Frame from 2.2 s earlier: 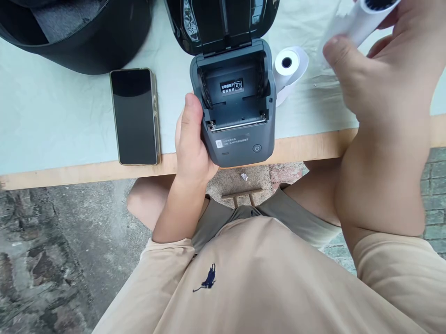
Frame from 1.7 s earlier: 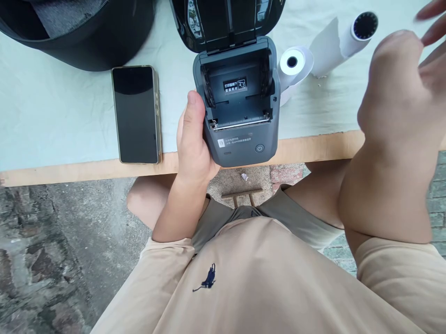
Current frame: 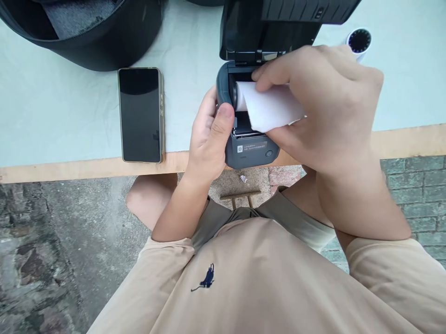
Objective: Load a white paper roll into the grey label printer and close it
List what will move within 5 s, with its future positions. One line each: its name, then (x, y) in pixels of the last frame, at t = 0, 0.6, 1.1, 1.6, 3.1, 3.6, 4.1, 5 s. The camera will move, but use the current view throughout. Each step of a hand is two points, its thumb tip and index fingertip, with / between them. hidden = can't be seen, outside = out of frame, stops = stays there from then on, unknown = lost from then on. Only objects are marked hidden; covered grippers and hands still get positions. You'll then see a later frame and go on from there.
grey label printer: (249, 109) (245, 94) (245, 97) (242, 100) (250, 111) (256, 105) (252, 109) (247, 106)
white paper roll with narrow core: (265, 100) (244, 114) (248, 108) (250, 131) (251, 150) (253, 129) (253, 110) (370, 53)
left hand: (225, 99)/(252, 88) (240, 117)/(230, 88) (249, 136)/(224, 77) (247, 129)/(218, 70) (203, 86)/(237, 80) (208, 93)/(241, 88) (222, 94)/(246, 77) (211, 86)/(237, 65)
right hand: (271, 103)/(257, 98) (253, 142)/(244, 134) (264, 124)/(265, 94) (270, 124)/(286, 100) (271, 133)/(272, 37) unknown

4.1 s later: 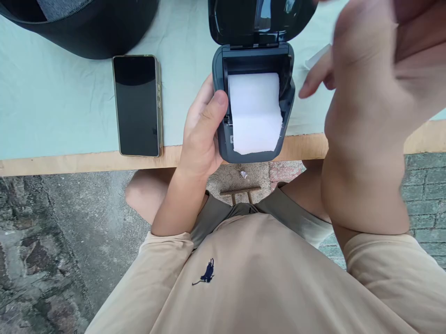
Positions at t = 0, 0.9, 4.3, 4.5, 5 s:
grey label printer: (253, 98) (247, 95) (244, 93) stops
white paper roll with wide black core: (319, 58) (319, 58) (335, 45) (332, 50) (334, 38)
white paper roll with narrow core: (254, 100) (385, 34) (298, 86) stops
left hand: (220, 80)/(246, 62) (209, 72)/(237, 49) (200, 80)/(237, 65) (200, 82)/(237, 65) (203, 78)/(239, 61)

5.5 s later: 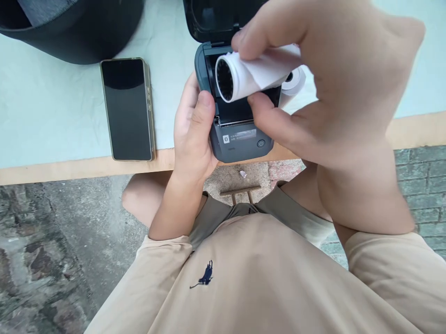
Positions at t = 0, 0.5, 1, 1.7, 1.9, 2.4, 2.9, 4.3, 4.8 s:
grey label printer: (238, 98) (238, 98) (227, 94) (226, 92) (243, 98) (235, 96) (234, 106) (239, 100) (251, 102)
white paper roll with wide black core: (254, 72) (241, 93) (225, 95) (227, 101) (246, 113) (244, 134) (237, 157) (244, 147) (251, 115)
left hand: (198, 90)/(222, 57) (178, 60)/(203, 32) (219, 116)/(213, 67) (226, 132)/(208, 74) (239, 146)/(222, 71) (237, 139)/(214, 64) (221, 120)/(219, 71) (181, 80)/(223, 63) (219, 106)/(238, 72)
right hand: (258, 100)/(243, 64) (261, 97)/(241, 99) (248, 121)/(239, 120) (256, 119)/(261, 27) unknown

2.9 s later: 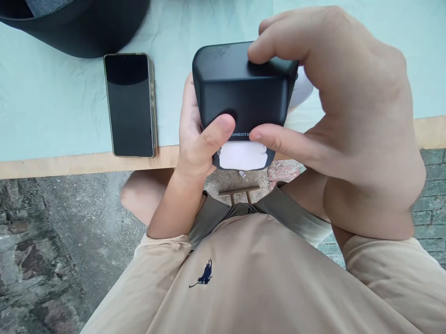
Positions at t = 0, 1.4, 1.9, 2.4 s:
grey label printer: (242, 102) (246, 96) (258, 99) (249, 99)
white paper roll with wide black core: (242, 154) (248, 145) (256, 113) (252, 105)
left hand: (229, 116)/(227, 68) (188, 75)/(231, 60) (226, 103)/(245, 69) (215, 97)/(239, 65)
right hand: (262, 126)/(260, 59) (266, 126)/(253, 48) unknown

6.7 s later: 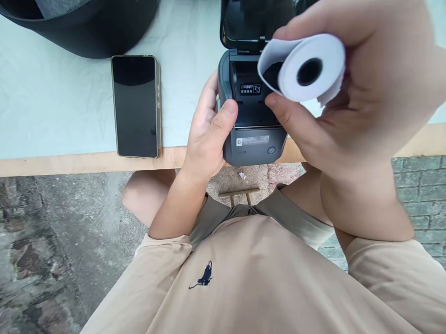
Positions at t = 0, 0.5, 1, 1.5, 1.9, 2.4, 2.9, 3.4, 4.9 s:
grey label printer: (254, 102) (254, 103) (254, 102) (251, 98) (248, 96) (250, 96) (256, 104) (260, 105) (245, 93)
white paper roll with narrow core: (305, 69) (270, 90) (250, 100) (253, 98) (250, 97) (252, 94) (255, 96) (260, 91) (249, 102)
left hand: (212, 102)/(251, 57) (229, 116)/(239, 66) (253, 104)/(247, 63) (245, 116)/(238, 82) (242, 124)/(233, 76) (248, 126)/(237, 73) (241, 122)/(245, 79) (243, 120)/(248, 81) (246, 110)/(231, 74)
right hand: (280, 85)/(273, 51) (270, 84)/(254, 71) (257, 128)/(245, 115) (273, 109)/(285, 34) (267, 120)/(277, 38) (284, 111)/(278, 62) (266, 113)/(265, 113) (273, 101)/(269, 95) (265, 139)/(280, 30)

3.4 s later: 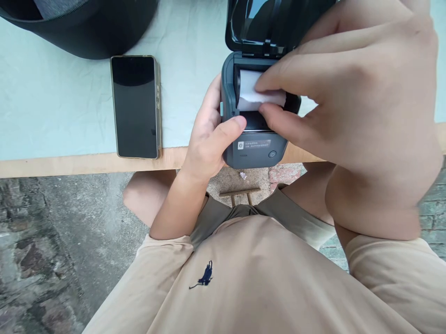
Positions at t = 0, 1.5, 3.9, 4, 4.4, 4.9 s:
grey label printer: (259, 106) (244, 94) (261, 98) (263, 101) (261, 100) (268, 101)
white paper roll with narrow core: (259, 91) (248, 103) (261, 145) (261, 148) (252, 147) (269, 107)
left hand: (243, 121)/(247, 81) (246, 111)/(230, 74) (196, 83)/(244, 82) (208, 82)/(243, 83) (202, 77)/(242, 80) (239, 104)/(253, 85)
right hand: (273, 101)/(269, 95) (265, 140)/(279, 28) unknown

